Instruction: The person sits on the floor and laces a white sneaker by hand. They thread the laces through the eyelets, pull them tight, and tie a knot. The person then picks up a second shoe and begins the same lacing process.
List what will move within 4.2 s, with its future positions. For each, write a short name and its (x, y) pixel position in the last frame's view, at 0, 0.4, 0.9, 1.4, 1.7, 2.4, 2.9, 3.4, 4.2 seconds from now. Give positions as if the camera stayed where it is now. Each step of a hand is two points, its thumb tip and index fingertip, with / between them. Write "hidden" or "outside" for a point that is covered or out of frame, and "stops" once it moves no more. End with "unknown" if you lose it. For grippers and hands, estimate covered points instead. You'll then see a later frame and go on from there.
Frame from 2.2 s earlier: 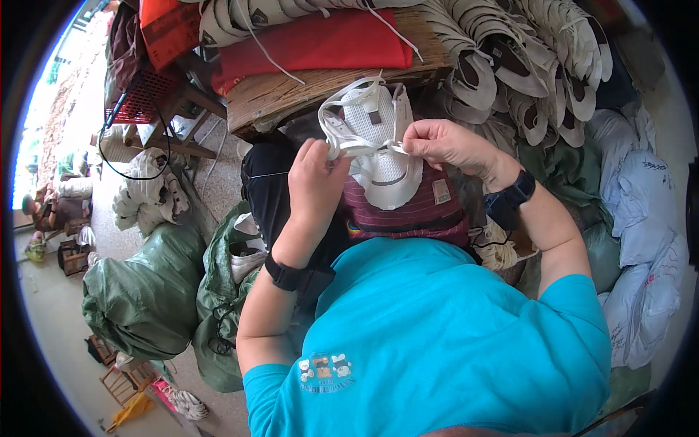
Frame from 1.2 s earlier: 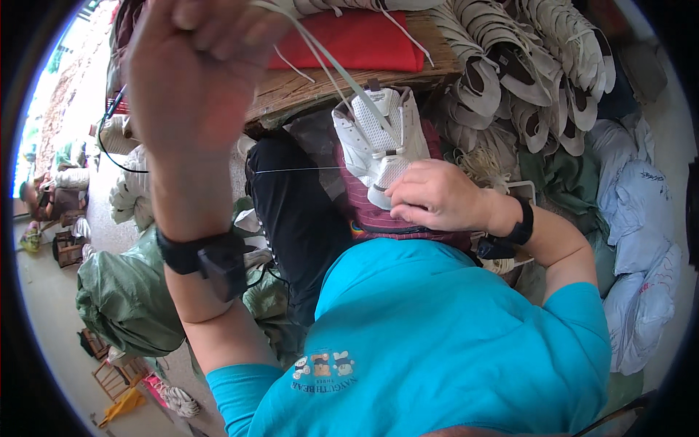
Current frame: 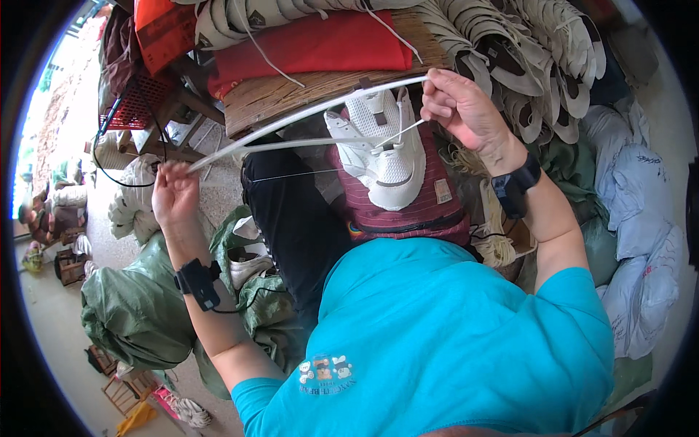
white flat shoelace: (339, 122) (371, 143) (373, 145) (377, 148) (377, 147) (376, 149) (376, 151) (380, 144) (381, 145)
left hand: (160, 165)/(162, 167) (157, 195)/(162, 191) (202, 166)/(214, 155) (349, 148)/(361, 163) (355, 154)/(364, 173) (355, 154)/(350, 149) (356, 155)/(350, 139) (362, 134)/(353, 137) (365, 143)/(354, 145)
right hand: (432, 74)/(427, 92) (501, 62)/(490, 61) (529, 111)/(522, 107) (407, 137)/(405, 140) (406, 131)/(412, 138) (403, 131)/(398, 116) (413, 142)/(404, 126) (390, 131)/(401, 126) (391, 133)/(402, 127)

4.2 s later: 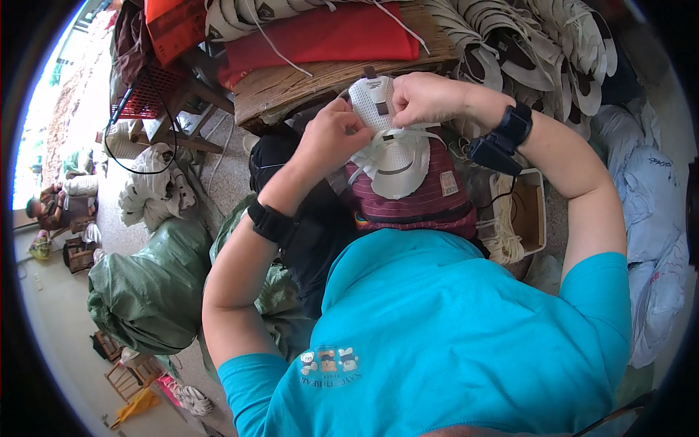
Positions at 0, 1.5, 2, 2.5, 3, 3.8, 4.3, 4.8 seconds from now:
white flat shoelace: (387, 134) (376, 125) (376, 123) (368, 123) (375, 127) (359, 128) (367, 129) (370, 129)
left hand: (370, 132)/(360, 135) (160, 150)/(161, 151) (182, 124)/(189, 117) (187, 130)/(197, 123) (152, 157)/(157, 147) (180, 142)/(191, 133) (186, 140)/(198, 132) (136, 163)/(141, 153)
right hand: (396, 123)/(408, 117) (561, 19)/(554, 12) (462, 69)/(454, 63) (397, 142)/(395, 135) (467, 75)/(457, 73) (381, 162)/(382, 155) (403, 129)/(398, 123) (416, 137)/(405, 130)

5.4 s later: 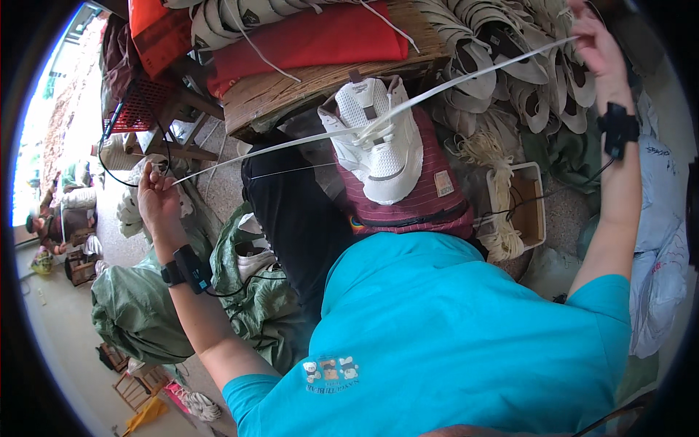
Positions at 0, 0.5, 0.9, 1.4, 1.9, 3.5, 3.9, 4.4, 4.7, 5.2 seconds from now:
left hand: (143, 169)/(150, 161) (237, 121)/(251, 114) (339, 130)/(352, 138) (345, 136)/(352, 149) (345, 138)/(344, 118) (341, 108)/(342, 110) (362, 122)/(355, 116) (340, 114)/(331, 107) (321, 117)/(330, 110) (355, 120)/(351, 109)
right hand: (582, 20)/(574, 6) (450, 72)/(439, 59) (409, 113)/(411, 109) (400, 121)/(397, 115) (411, 115)/(397, 100) (386, 101)/(385, 96) (386, 107)/(385, 99) (372, 110)/(365, 102) (299, 68)/(293, 64) (323, 43)/(316, 36)

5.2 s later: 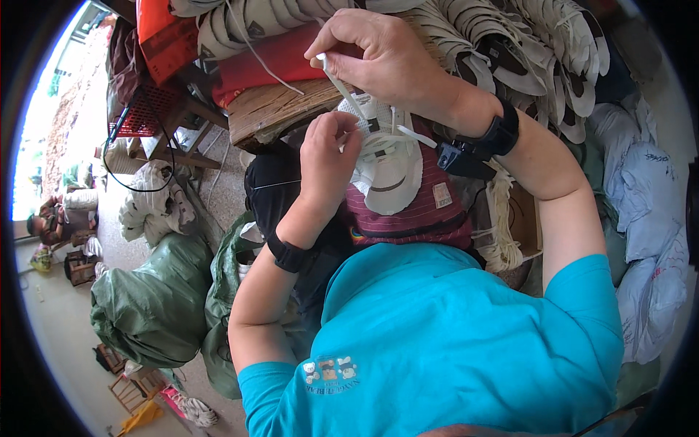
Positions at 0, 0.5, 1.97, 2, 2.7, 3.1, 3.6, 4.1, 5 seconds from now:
left hand: (357, 133)/(353, 121) (359, 132)/(358, 128) (362, 131)/(359, 125) (360, 131)/(358, 124) (344, 177)/(336, 172) (354, 144)/(353, 136) (358, 123)/(359, 111) (298, 140)/(302, 122) (240, 161)/(249, 160)
right hand: (326, 58)/(319, 51) (344, 55)/(336, 47) (391, 118)/(391, 112) (392, 117)/(392, 112) (479, 35)/(479, 35) (590, 29)/(589, 26) (397, 141)/(396, 128) (416, 136)/(416, 141) (391, 124)/(390, 119)

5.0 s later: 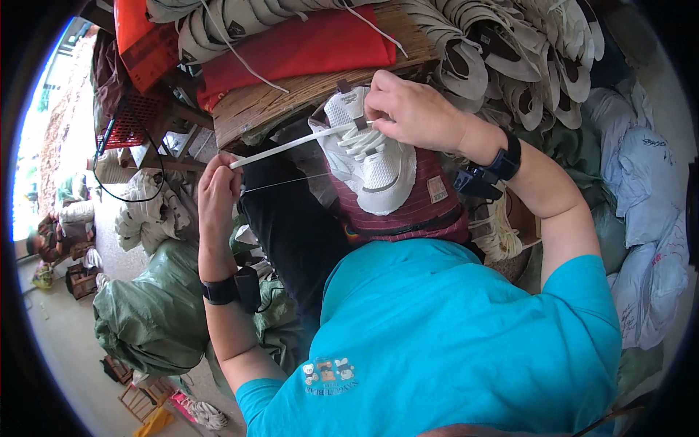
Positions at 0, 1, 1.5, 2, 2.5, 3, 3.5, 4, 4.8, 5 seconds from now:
white flat shoelace: (359, 138) (356, 135) (365, 132) (364, 134) (362, 136) (361, 139) (363, 139) (362, 136) (342, 140) (345, 138)
left hand: (227, 167)/(236, 165) (186, 177)/(192, 176) (173, 218)/(178, 211) (205, 172)/(205, 161) (317, 135)/(328, 140) (322, 139)/(332, 147) (332, 137)/(323, 137) (324, 136)/(320, 130) (291, 37)/(305, 48) (316, 57)/(326, 57)
right hand: (379, 119)/(378, 113) (372, 112)/(375, 109) (452, 107)/(452, 108) (503, 94)/(496, 88) (396, 112)/(397, 110) (392, 113)/(380, 100) (392, 113)/(374, 98) (391, 114)/(396, 104) (343, 71)/(337, 82) (330, 92)/(332, 110)

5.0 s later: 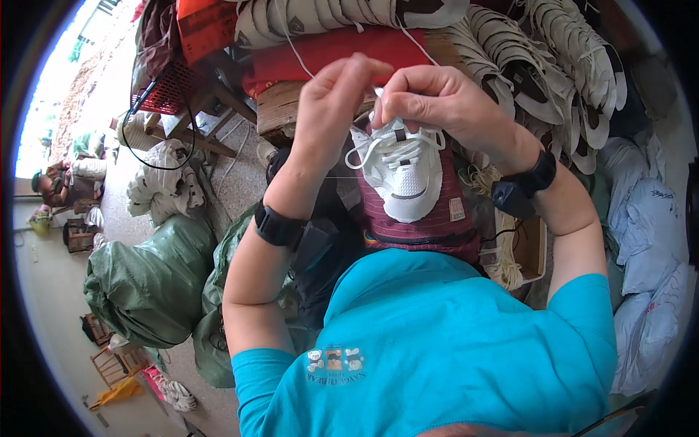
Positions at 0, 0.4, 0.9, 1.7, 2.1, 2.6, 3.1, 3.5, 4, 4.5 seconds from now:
white flat shoelace: (393, 145) (399, 142) (393, 143) (393, 144) (398, 147) (396, 144) (397, 144) (397, 141) (378, 148) (384, 145)
small white shoe piece: hidden hidden hidden hidden hidden hidden hidden hidden (294, 241) (206, 233)
left hand: (378, 68)/(385, 71) (363, 93)/(377, 94) (316, 119)/(329, 127) (351, 144)/(350, 155) (357, 140)/(350, 144) (355, 141)/(353, 128) (370, 120)/(364, 123) (246, 154)/(251, 150) (292, 238)/(292, 224) (206, 261)/(197, 230)
right hand: (393, 102)/(388, 118) (404, 57)/(388, 57) (434, 114)/(431, 110) (427, 121)/(422, 110) (426, 114)/(416, 104) (424, 126)/(418, 119) (413, 122)/(423, 121) (401, 88)/(406, 85) (392, 136)/(394, 128) (401, 140)/(400, 134)

